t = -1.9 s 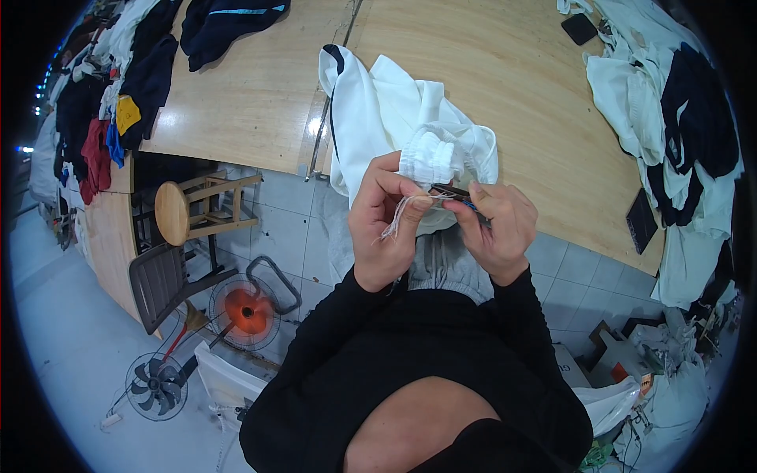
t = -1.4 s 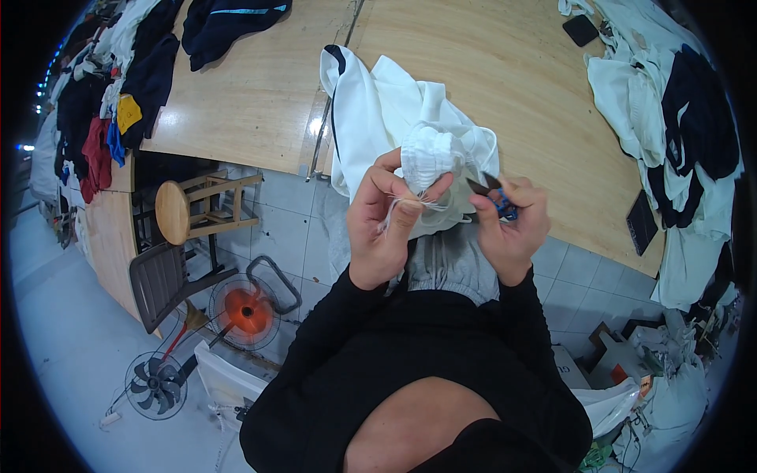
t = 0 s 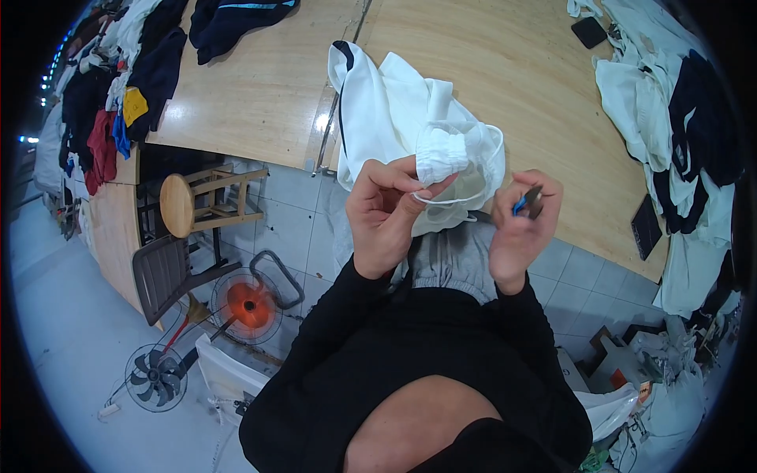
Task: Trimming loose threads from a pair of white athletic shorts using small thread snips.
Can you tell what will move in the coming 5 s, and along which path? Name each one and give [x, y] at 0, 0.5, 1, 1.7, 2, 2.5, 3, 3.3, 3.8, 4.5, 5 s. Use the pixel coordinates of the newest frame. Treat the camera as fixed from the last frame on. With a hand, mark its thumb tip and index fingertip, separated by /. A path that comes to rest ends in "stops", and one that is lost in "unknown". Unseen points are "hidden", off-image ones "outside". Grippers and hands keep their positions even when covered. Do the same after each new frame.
blue-handled thread snips: [526, 202] [469, 200] [466, 198] [467, 195] [468, 198] [477, 194] [470, 200] [470, 198] [473, 200] [483, 193] [465, 200]
left hand: [427, 192]/[413, 182] [426, 201]/[412, 190] [426, 198]/[410, 189] [423, 199]/[409, 190] [435, 208]/[419, 196] [427, 202]/[411, 194] [436, 207]/[417, 196] [437, 209]/[419, 197] [439, 210]/[419, 199] [440, 210]/[424, 199] [444, 221]/[428, 207]
right hand: [505, 207]/[518, 184] [442, 200]/[480, 192] [439, 197]/[473, 193] [443, 193]/[471, 193] [445, 195]/[474, 193] [452, 189]/[480, 189] [443, 195]/[471, 189] [445, 195]/[473, 190] [446, 196]/[477, 191] [452, 191]/[485, 190] [436, 201]/[471, 191]

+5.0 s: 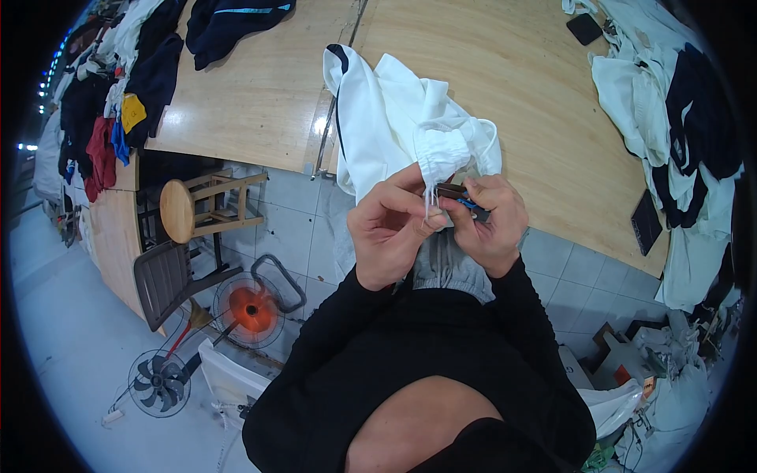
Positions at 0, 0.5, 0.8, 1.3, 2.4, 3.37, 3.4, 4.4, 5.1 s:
white athletic shorts with navy trim: [406, 124] [407, 125] [406, 125] [404, 125] [410, 141] [411, 127] stops
blue-handled thread snips: [464, 200] [463, 198] [463, 202] [463, 202] [510, 175] [474, 211] [473, 213] [465, 207] [467, 205]
left hand: [443, 221]/[426, 207] [448, 224]/[433, 212] [444, 221]/[427, 209] [447, 223]/[430, 211] [368, 160]/[342, 114] [447, 192]/[449, 166] [446, 191]/[449, 167] [434, 203]/[426, 196] [435, 207]/[429, 200]
right hand: [435, 201]/[470, 191] [434, 198]/[466, 190] [429, 199]/[459, 191] [432, 203]/[459, 192] [472, 164]/[476, 164] [469, 200]/[466, 181] [468, 201]/[465, 182] [438, 203]/[474, 194] [440, 202]/[474, 199]

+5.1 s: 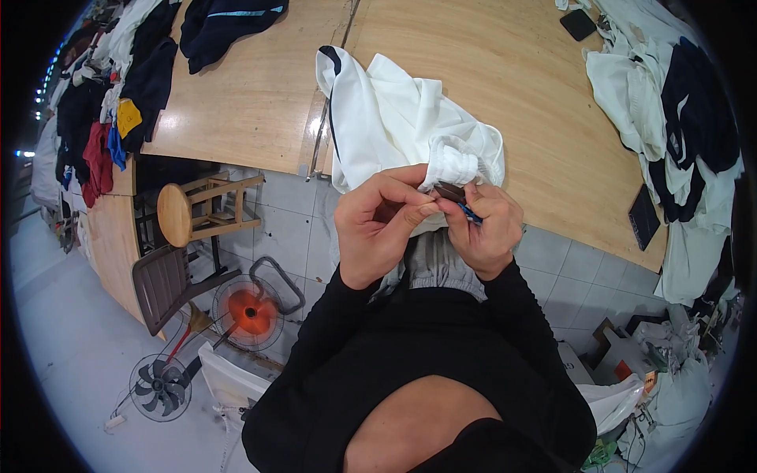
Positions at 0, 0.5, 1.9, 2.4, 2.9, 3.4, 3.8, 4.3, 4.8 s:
blue-handled thread snips: [461, 203] [472, 204] [470, 204] [472, 205] [520, 208] [467, 199] [472, 197] [462, 215] [516, 209]
left hand: [429, 205]/[422, 199] [429, 204]/[422, 199] [431, 196]/[408, 180] [430, 193]/[407, 177] [421, 183]/[391, 161] [421, 185]/[388, 162] [422, 184]/[391, 161] [430, 187]/[407, 169] [428, 182]/[399, 165]
right hand: [434, 200]/[468, 196] [439, 199]/[475, 198] [456, 186]/[465, 179] [461, 185]/[474, 178] [484, 196]/[503, 181] [443, 196]/[470, 179] [443, 195]/[470, 177] [468, 202]/[456, 169] [494, 180]/[494, 183]

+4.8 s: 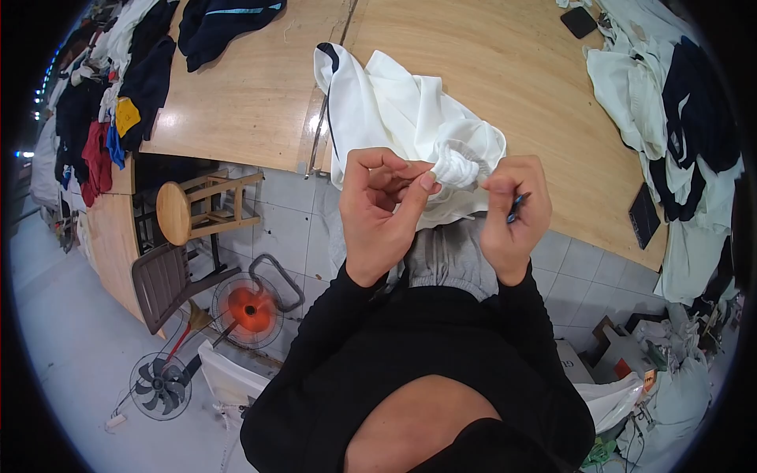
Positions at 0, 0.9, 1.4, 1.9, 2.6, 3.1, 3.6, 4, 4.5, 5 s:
white athletic shorts with navy trim: [405, 123] [389, 140] [389, 142] [389, 141] [392, 140] [393, 140] [395, 144] [398, 141] [398, 147] [402, 147]
blue-handled thread snips: [517, 207] [482, 212] [473, 215] [471, 217] [473, 213] [472, 211] [531, 188] [456, 205] [516, 184] [557, 166]
left hand: [428, 179]/[399, 162] [427, 206]/[413, 180] [427, 211]/[410, 189] [429, 211]/[412, 192] [428, 206]/[411, 189] [424, 205]/[413, 189] [419, 199]/[411, 182] [393, 213]/[371, 182] [379, 206]/[359, 176] [368, 203]/[347, 175]
right hand: [494, 177]/[494, 180] [467, 226]/[476, 195] [463, 227]/[474, 205] [463, 228]/[474, 205] [463, 221]/[475, 201] [463, 221]/[477, 199] [496, 172]/[494, 167] [436, 196]/[433, 177] [476, 173]/[476, 159] [527, 151]/[526, 148]

